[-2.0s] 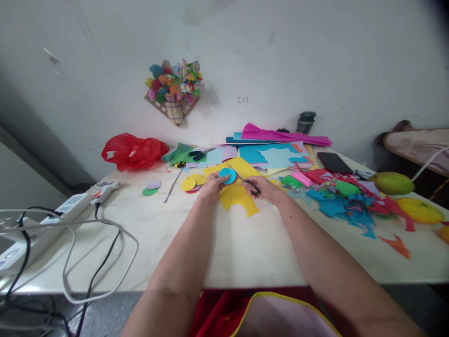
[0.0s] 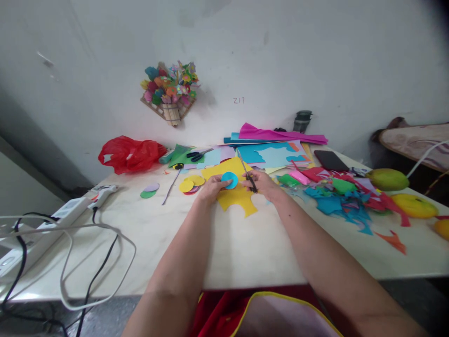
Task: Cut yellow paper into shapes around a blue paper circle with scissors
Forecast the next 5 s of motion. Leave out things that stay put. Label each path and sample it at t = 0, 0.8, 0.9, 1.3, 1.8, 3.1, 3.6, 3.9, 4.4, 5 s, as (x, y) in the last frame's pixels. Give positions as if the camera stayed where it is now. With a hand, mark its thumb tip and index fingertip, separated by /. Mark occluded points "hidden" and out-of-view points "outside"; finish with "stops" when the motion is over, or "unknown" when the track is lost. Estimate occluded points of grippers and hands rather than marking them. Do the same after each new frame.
left hand: (235, 183)/(231, 184) (241, 184)/(236, 184) (241, 181)/(236, 183) (239, 177)/(235, 180) (233, 174)/(229, 177) stops
right hand: (237, 184)/(243, 177) (237, 178)/(243, 173) (237, 177)/(244, 172) (236, 176)/(243, 172) (233, 177)/(242, 182) (232, 182)/(240, 183) (230, 183)/(241, 187) stops

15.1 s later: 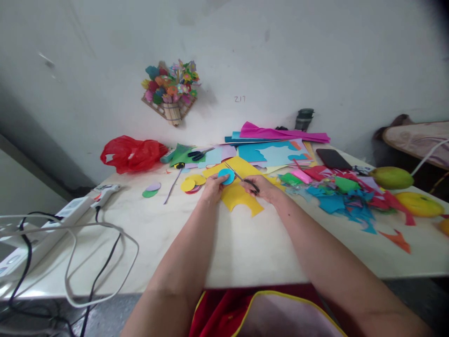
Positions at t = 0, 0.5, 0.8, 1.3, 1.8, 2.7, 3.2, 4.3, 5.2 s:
black-handled scissors: (243, 180) (243, 181) (243, 181) (242, 181) (242, 181) (246, 182) (246, 182) (248, 179) (254, 182)
right hand: (238, 183)/(247, 187) (235, 187)/(245, 188) (237, 185)/(245, 188) (236, 188)/(244, 188) (235, 187)/(244, 187) (239, 188)/(247, 189) (238, 186)/(247, 189) (243, 186)/(246, 182) (257, 183)/(259, 184)

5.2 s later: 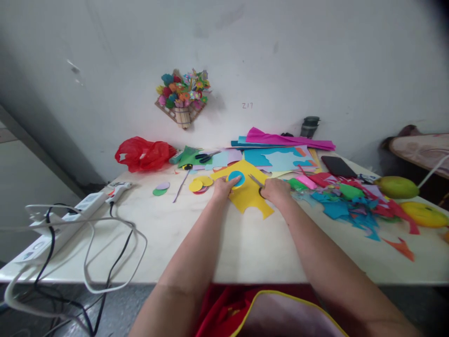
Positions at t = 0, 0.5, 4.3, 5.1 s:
blue paper circle: (236, 179) (242, 182) (270, 168) (259, 171)
black-handled scissors: (260, 185) (277, 186) stops
large yellow paper sheet: (246, 186) (246, 186) (234, 157) (243, 177)
left hand: (243, 176)/(234, 183) (246, 178)/(236, 188) (227, 157)/(226, 154) (239, 177)/(239, 174)
right hand: (263, 187)/(265, 187) (239, 181)/(247, 189) (265, 164)/(266, 172) (255, 173)/(260, 177)

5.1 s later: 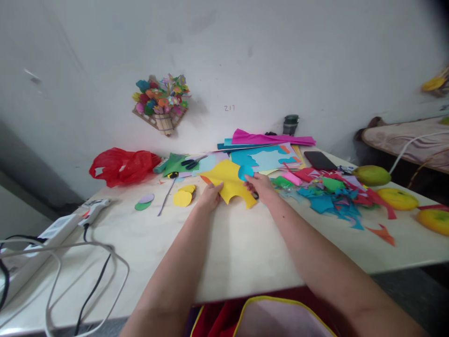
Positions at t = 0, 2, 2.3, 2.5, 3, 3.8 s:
blue paper circle: (246, 173) (228, 182) stops
right hand: (241, 175)/(247, 179) (232, 172)/(236, 181) unknown

